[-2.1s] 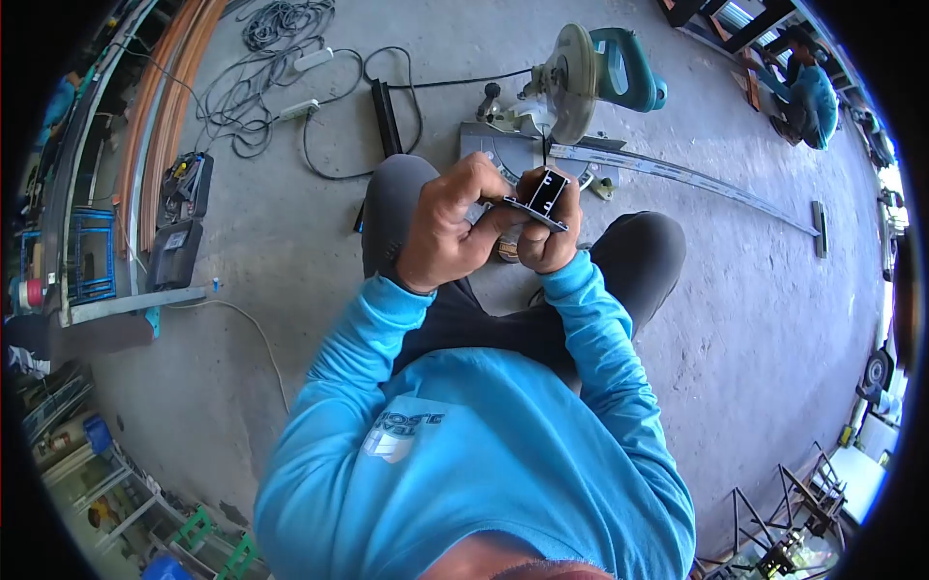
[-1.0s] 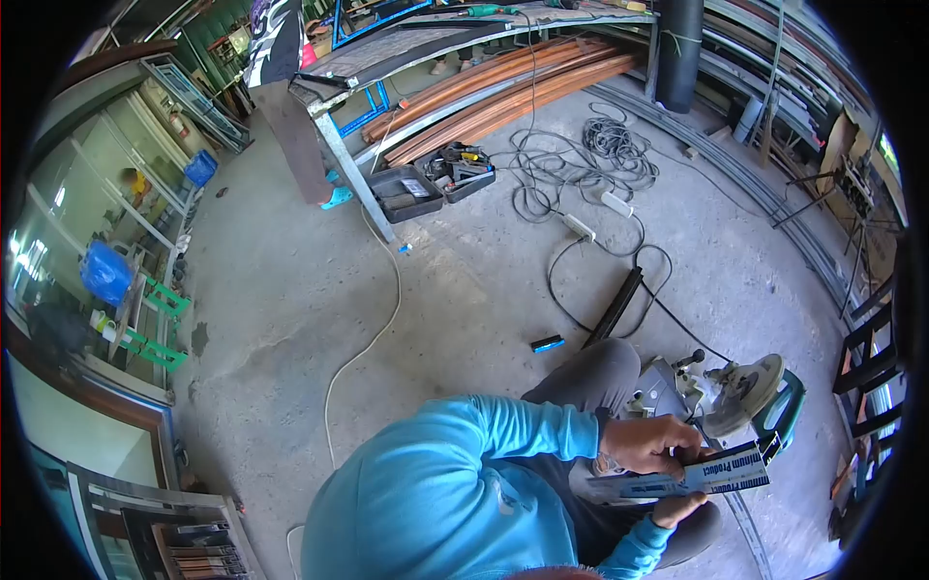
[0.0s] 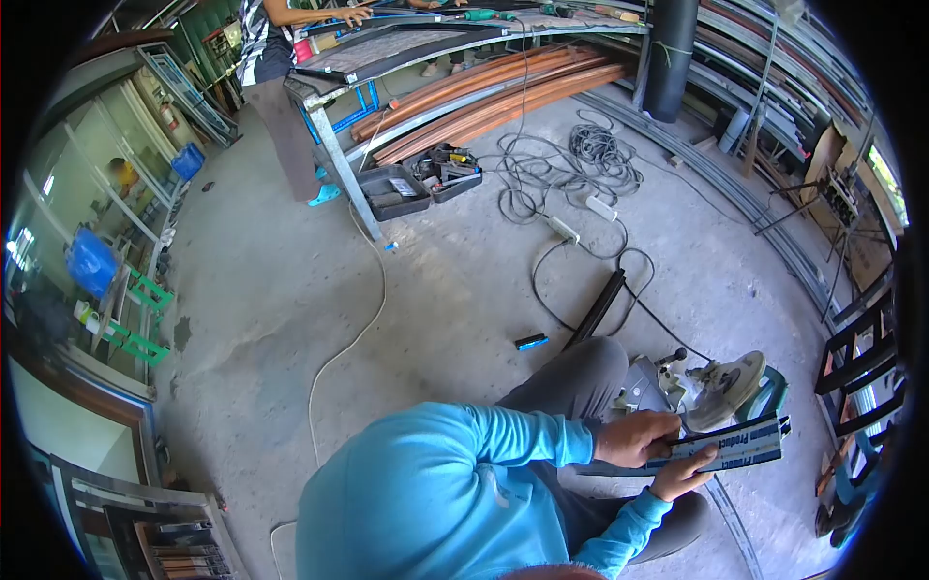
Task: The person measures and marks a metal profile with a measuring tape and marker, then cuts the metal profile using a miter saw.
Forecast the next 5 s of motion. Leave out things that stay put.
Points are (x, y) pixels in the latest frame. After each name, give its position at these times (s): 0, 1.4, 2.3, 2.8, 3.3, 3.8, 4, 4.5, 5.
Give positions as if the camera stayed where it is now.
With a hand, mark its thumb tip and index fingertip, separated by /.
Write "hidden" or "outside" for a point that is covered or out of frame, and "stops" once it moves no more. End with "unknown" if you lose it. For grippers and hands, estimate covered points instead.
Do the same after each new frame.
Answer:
long black aluminium profile with printed film: (694, 451) (741, 460) (758, 410) (771, 413) (781, 415) (782, 422) (790, 403) (789, 424) (807, 447)
left hand: (666, 454)/(670, 440) (663, 464)/(670, 454) (648, 446)/(651, 435) (662, 442)/(667, 427) (672, 437)/(677, 422) (663, 447)/(669, 433) (667, 437)/(670, 423) (641, 439)/(641, 429) (404, 80)/(387, 79)
right hand: (713, 449)/(709, 443) (756, 462)/(744, 439) (723, 419)/(732, 422) (734, 436)/(733, 398) (729, 424)/(739, 415) (737, 441)/(735, 409) (717, 417)/(715, 409) (762, 420)/(752, 394) (754, 442)/(764, 434)

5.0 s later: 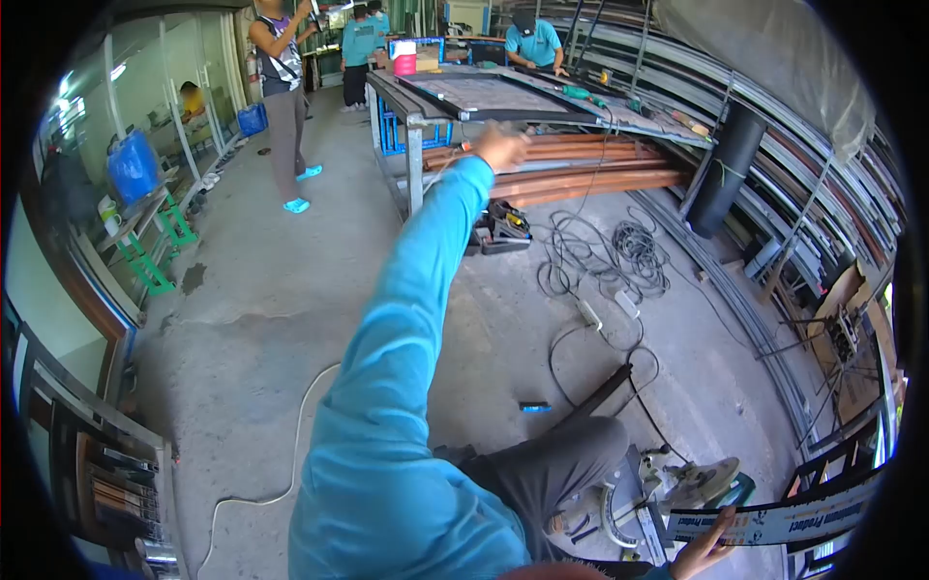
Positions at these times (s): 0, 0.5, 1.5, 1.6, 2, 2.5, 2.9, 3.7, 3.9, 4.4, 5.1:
long black aluminium profile with printed film: (769, 523) (738, 463) (731, 480) (735, 480) (717, 479) (693, 505) (718, 435) (731, 433) (718, 429) (696, 490) (666, 525)
left hand: (527, 144)/(508, 135) (664, 437)/(685, 413) (650, 489)/(658, 477) (649, 488)/(657, 477) (649, 490)/(652, 486) (642, 503)/(650, 501) (699, 446)/(717, 437) (684, 441)/(702, 420) (719, 430)/(729, 412) (669, 476)/(680, 469) (653, 491)/(665, 487)
right hand: (728, 513)/(735, 512) (685, 484)/(695, 478) (707, 475)/(710, 481) (710, 475)/(710, 478) (715, 495)/(706, 477) (760, 495)/(746, 476) (751, 421)/(726, 405) (738, 426)/(723, 418) (691, 449)/(698, 433) (668, 485)/(711, 468) (673, 506)/(677, 499)

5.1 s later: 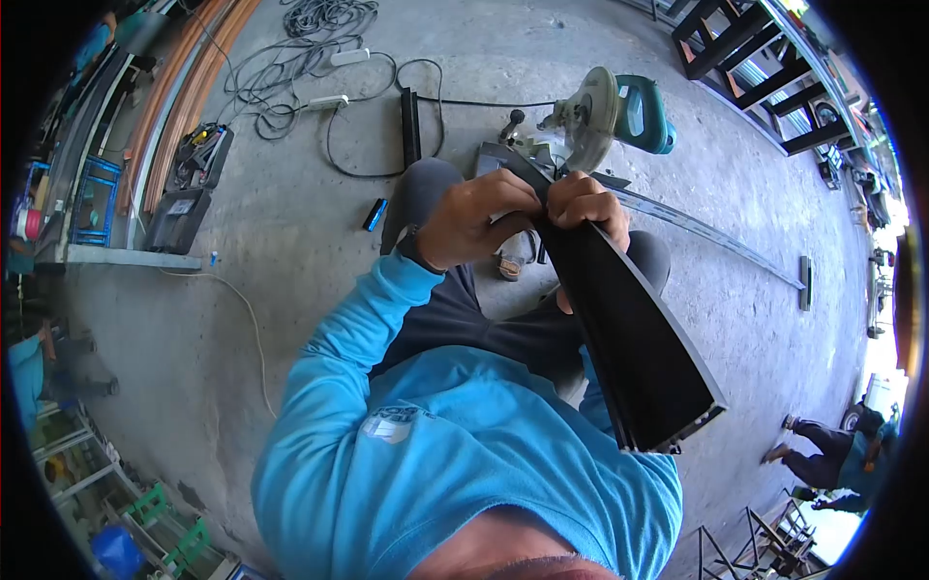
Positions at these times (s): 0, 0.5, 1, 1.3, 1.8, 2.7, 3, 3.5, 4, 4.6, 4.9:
long black aluminium profile with printed film: (584, 254) (591, 243) (623, 182) (647, 162) (639, 131) (668, 157) (656, 149) (615, 104) (569, 131) (564, 144) (549, 135)
left hand: (524, 217)/(531, 205) (527, 211)/(524, 196) (534, 216)/(529, 200) (545, 207)/(538, 189) (539, 215)/(529, 194) (526, 228)/(520, 214) (526, 234)/(523, 216) (525, 214)/(517, 200) (520, 219)/(516, 208) (560, 192)/(559, 199) (533, 138)/(554, 136)
right hand: (561, 240)/(560, 218) (548, 208)/(555, 189) (608, 208)/(597, 147) (584, 173)/(596, 142) (590, 157)/(608, 134) (645, 163)/(630, 129) (628, 167)/(622, 141) (557, 166)/(584, 134) (600, 68)/(573, 77) (573, 86)/(548, 96) (562, 95)/(524, 89)

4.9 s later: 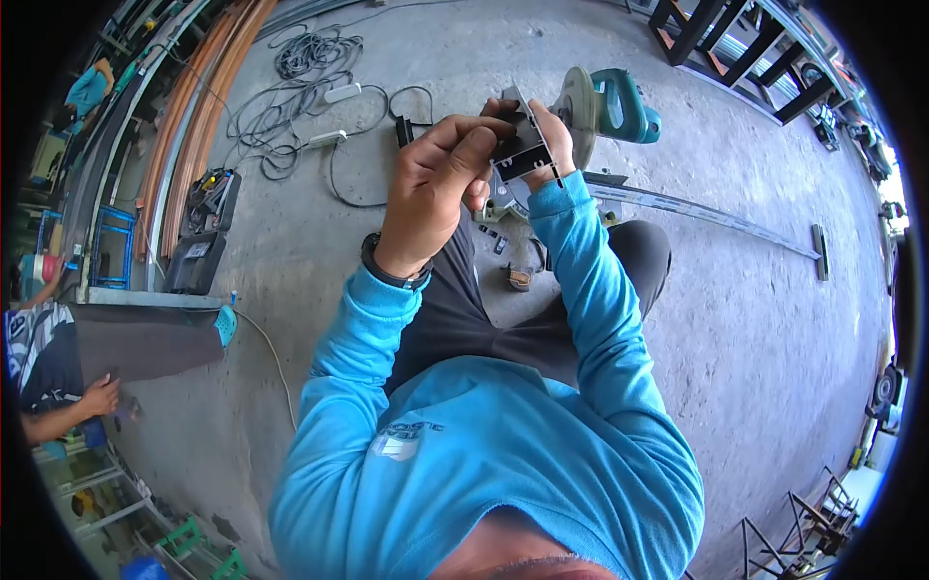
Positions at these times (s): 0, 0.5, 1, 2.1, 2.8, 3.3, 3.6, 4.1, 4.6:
long black aluminium profile with printed film: (520, 139) (521, 141) (469, 105) (388, 281) (385, 274) (385, 274) (385, 274) (385, 274) (383, 266)
short black and blue profile offcut: (384, 242) (384, 242) (384, 242) (384, 242) (385, 219) hidden hidden hidden (506, 200)
left hand: (483, 141)/(508, 136) (477, 149)/(501, 150) (471, 50)/(457, 37) (393, 286)/(393, 267) (394, 229)/(384, 228) (439, 269)/(435, 271) (438, 271)/(432, 272) (417, 253)/(412, 257) (411, 243)/(404, 233)
right hand: (532, 99)/(494, 101) (527, 98)/(496, 103) (482, 159)/(506, 116) (520, 283)/(522, 262) (524, 281)/(526, 261) (526, 268)/(528, 250) (527, 274)/(529, 257) (523, 267)/(527, 251) (512, 210)/(513, 205)

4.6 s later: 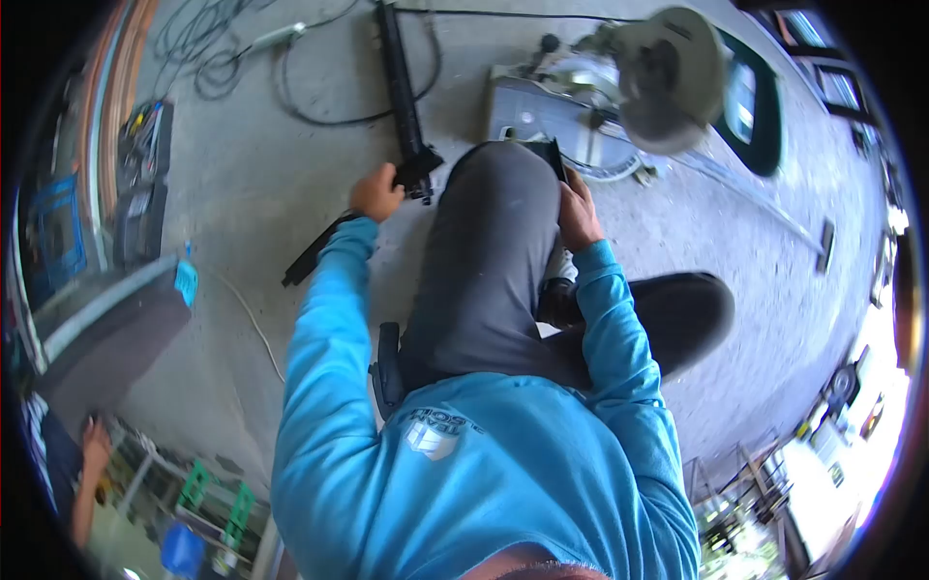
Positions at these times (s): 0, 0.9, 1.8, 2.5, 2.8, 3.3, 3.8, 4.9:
long black aluminium profile with printed film: (363, 210) (522, 280) (373, 207) (406, 204) (399, 218) (412, 139) (455, 96) (478, 93)
short black and blue profile offcut: (544, 157) (692, 346) hidden hidden hidden hidden hidden hidden
miter saw with teal handle: (646, 90) (646, 90) (646, 90) (639, 95) (629, 91) (626, 81) (635, 93) (646, 100)
left hand: (401, 186)/(390, 172) (561, 329)/(604, 307) (434, 184)/(435, 169) (408, 178)/(394, 166) (422, 215)/(406, 198) (450, 143)/(438, 122) (486, 102)/(475, 63) (519, 105)/(506, 75)
right hand: (555, 180)/(553, 164) (680, 360)/(696, 304) (565, 162)/(590, 169) (606, 130)/(636, 136) (613, 139)/(634, 141) (598, 137)/(630, 134) (668, 180)/(681, 197) (757, 127)/(723, 128)

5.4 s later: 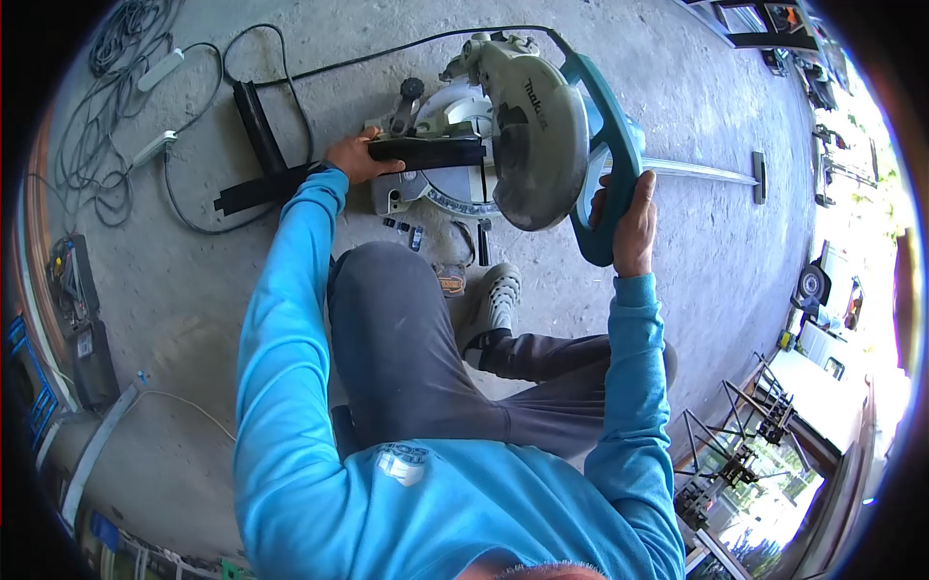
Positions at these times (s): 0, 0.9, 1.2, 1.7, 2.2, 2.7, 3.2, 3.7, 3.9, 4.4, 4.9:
right hand: (656, 175)/(602, 181) (636, 197)/(589, 199) (636, 199)/(588, 200) stops

